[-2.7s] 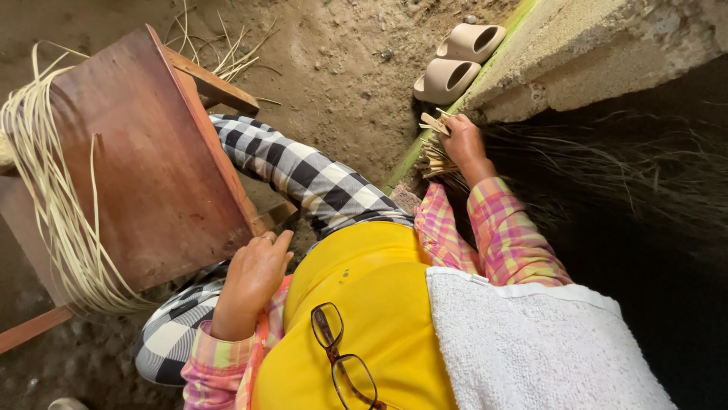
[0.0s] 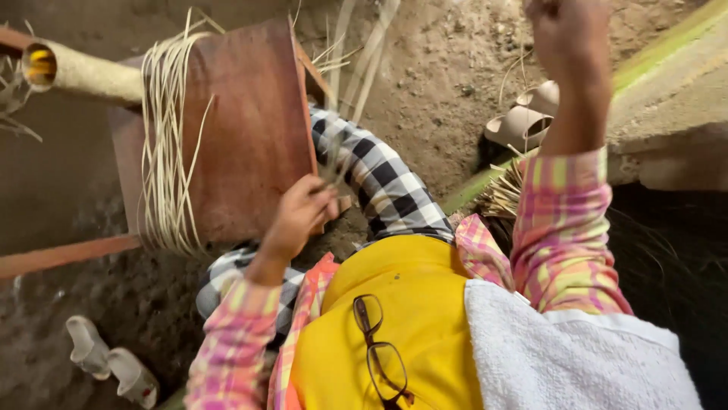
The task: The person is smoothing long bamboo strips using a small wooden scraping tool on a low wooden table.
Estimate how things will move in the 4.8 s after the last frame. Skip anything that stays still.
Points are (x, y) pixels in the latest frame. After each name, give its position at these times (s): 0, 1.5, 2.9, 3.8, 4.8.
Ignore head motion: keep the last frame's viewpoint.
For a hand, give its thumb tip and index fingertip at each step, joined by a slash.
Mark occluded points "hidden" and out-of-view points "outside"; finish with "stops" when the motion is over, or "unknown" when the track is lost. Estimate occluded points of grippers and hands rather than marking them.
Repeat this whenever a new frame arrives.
flat wooden scraping tool: hidden (317, 168) (309, 180) hidden (337, 177)
small bunch of long bamboo strips: (355, 91) (374, 100) (355, 110) (305, 158) (372, 131)
left hand: (323, 196)/(328, 192) (325, 205)/(329, 205) (315, 208)/(313, 209) (264, 227)/(270, 232) (312, 191)/(316, 184)

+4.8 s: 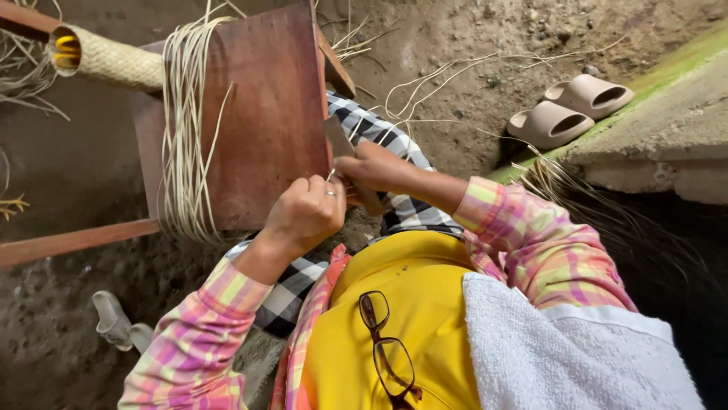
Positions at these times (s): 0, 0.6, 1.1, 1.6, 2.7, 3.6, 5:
flat wooden scraping tool: (354, 166) (448, 84) (394, 103) (354, 118) (324, 170) hidden outside
small bunch of long bamboo strips: (392, 120) (353, 161) (350, 156) (347, 148) (369, 123) (317, 148) (326, 123)
left hand: (329, 182)/(332, 174) (203, 231)/(213, 213) (285, 193)/(297, 181) (283, 214)/(285, 214) (335, 204)/(343, 212) (294, 220)/(298, 218) (297, 182)/(305, 189)
right hand: (332, 168)/(350, 188) (443, 73)/(447, 75) (372, 108)/(370, 120) (346, 122)/(360, 128) (319, 176)/(340, 183) outside outside

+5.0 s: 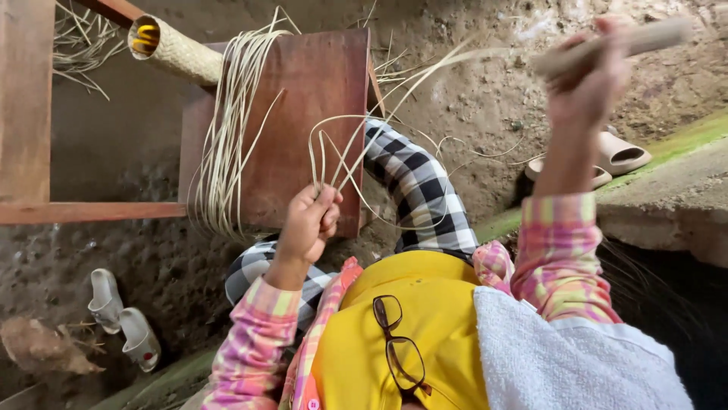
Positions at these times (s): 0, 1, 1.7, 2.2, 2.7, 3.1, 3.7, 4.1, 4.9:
flat wooden scraping tool: (609, 48) (591, 39) (349, 176) (378, 140) (603, 40) (388, 181) (442, 120) (454, 127) (482, 122)
small bunch of long bamboo strips: (364, 142) (394, 194) (421, 157) (379, 189) (391, 154) (423, 153) (396, 177) (400, 211) (418, 208)
left hand: (328, 191)/(333, 199) (356, 244)/(357, 252) (354, 225)/(354, 229) (358, 237)/(351, 249) (313, 214)/(319, 204) (347, 195)/(358, 186) (324, 205)/(336, 194) (353, 224)/(366, 216) (313, 266)/(319, 255)
right hand: (613, 33)/(599, 26) (570, 16)/(565, 24) (348, 196)/(368, 202) (379, 155)/(397, 165) (589, 21)/(570, 45) (367, 171)/(372, 198) (458, 92)/(431, 124) (431, 129)/(417, 142) (477, 113)/(482, 136)

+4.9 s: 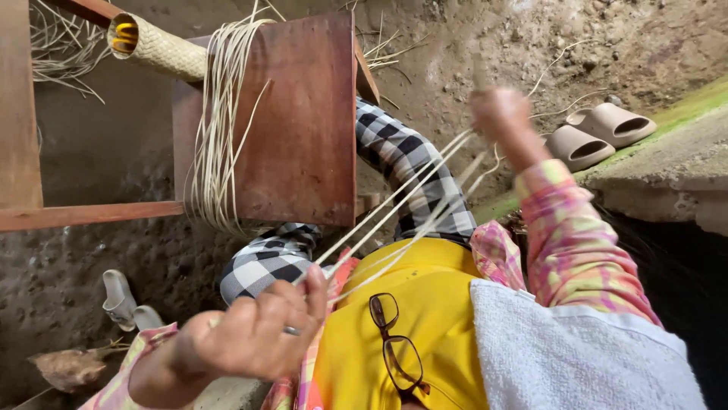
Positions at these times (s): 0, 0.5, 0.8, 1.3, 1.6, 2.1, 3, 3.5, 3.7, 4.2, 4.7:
flat wooden scraping tool: (482, 97) (406, 145) (353, 175) (455, 81) (516, 56) (333, 190) (384, 97) (375, 109) (367, 134) (366, 140) (551, 20)
small bunch of long bamboo strips: (415, 194) (401, 164) (405, 138) (401, 156) (392, 141) (397, 131) (373, 162) (316, 154) (327, 155) (335, 167) (362, 173)
left hand: (301, 265)/(307, 253) (364, 199)/(362, 207) (356, 215)/(362, 225) (333, 236)/(341, 251) (338, 217)/(338, 228) (355, 225)/(352, 241) (331, 244)/(347, 251) (323, 178)/(330, 162) (352, 164)/(355, 142) (365, 175)/(363, 188) (351, 184)/(356, 193)
right hand: (477, 87)/(482, 112) (402, 151)/(392, 154) (350, 188)/(372, 194) (458, 79)/(461, 86) (501, 55)/(487, 63) (337, 200)/(351, 199) (380, 102)/(392, 122) (374, 118)/(387, 125) (366, 140)/(379, 145) (362, 146)/(376, 154) (539, 9)/(537, 47)

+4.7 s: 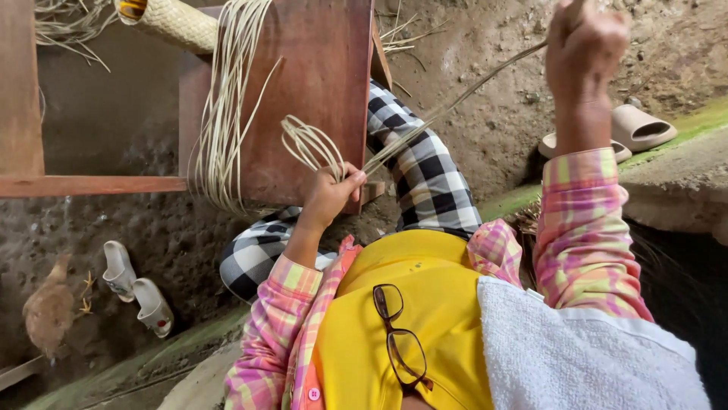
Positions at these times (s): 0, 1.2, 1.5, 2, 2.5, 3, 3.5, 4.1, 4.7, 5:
flat wooden scraping tool: (574, 14) (389, 161) (385, 157) (377, 149) (373, 153) (369, 158) (445, 77) (471, 93) (381, 120) (392, 132)
small bunch of long bamboo strips: (370, 165) (358, 165) (364, 167) (351, 156) (367, 176) (349, 156) (370, 216) (337, 188) (354, 195) (346, 214)
left hand: (359, 176)/(363, 185) (385, 174)/(376, 202) (381, 171)/(384, 182) (372, 178)/(368, 191) (372, 182)/(371, 198) (369, 181)/(370, 196) (374, 240)/(363, 258) (347, 196)/(349, 202) (372, 206)/(364, 225) (351, 225)/(343, 246)
right hand: (563, 1)/(558, 42) (402, 165)/(407, 155) (423, 116)/(423, 113) (370, 158)/(374, 162) outside/(623, 20) (362, 161)/(374, 164) (431, 83)/(439, 100) (455, 89)/(447, 104) (371, 131)/(387, 136) (515, 50)/(513, 54)

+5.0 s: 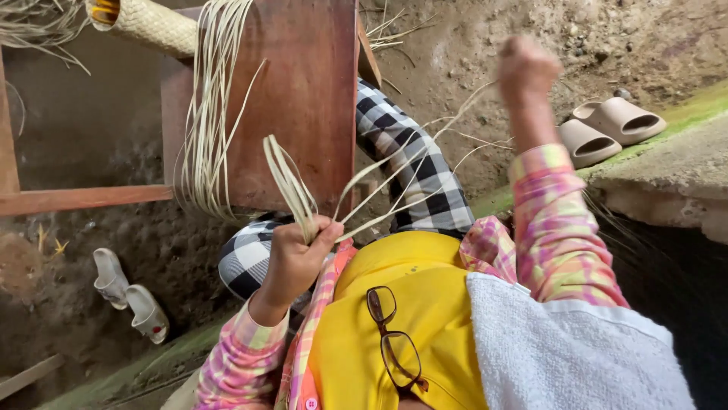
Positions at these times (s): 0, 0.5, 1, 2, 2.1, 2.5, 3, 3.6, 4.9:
flat wooden scraping tool: (384, 132) (404, 155) (398, 163) (382, 143) (388, 135) (463, 71) (468, 87) (377, 138) hidden
small bunch of long bamboo strips: (339, 214) (337, 182) (347, 185) (360, 169) (361, 177) (337, 201) (337, 181) (351, 178) (351, 177)
left hand: (344, 226)/(337, 248) (351, 183)/(354, 204) (370, 189)/(363, 211) (378, 183)/(367, 196) (377, 183)/(371, 200) (339, 218)/(340, 230) (341, 190)/(344, 200) (374, 189)/(359, 215) (340, 187)/(350, 200)
right hand: (507, 47)/(505, 51) (394, 170)/(389, 167) (399, 169)/(403, 160) (369, 142)/(383, 156) (375, 135)/(391, 147) (457, 70)/(467, 73) (459, 77)/(446, 98) (367, 155)/(369, 175) (367, 191)/(354, 181)

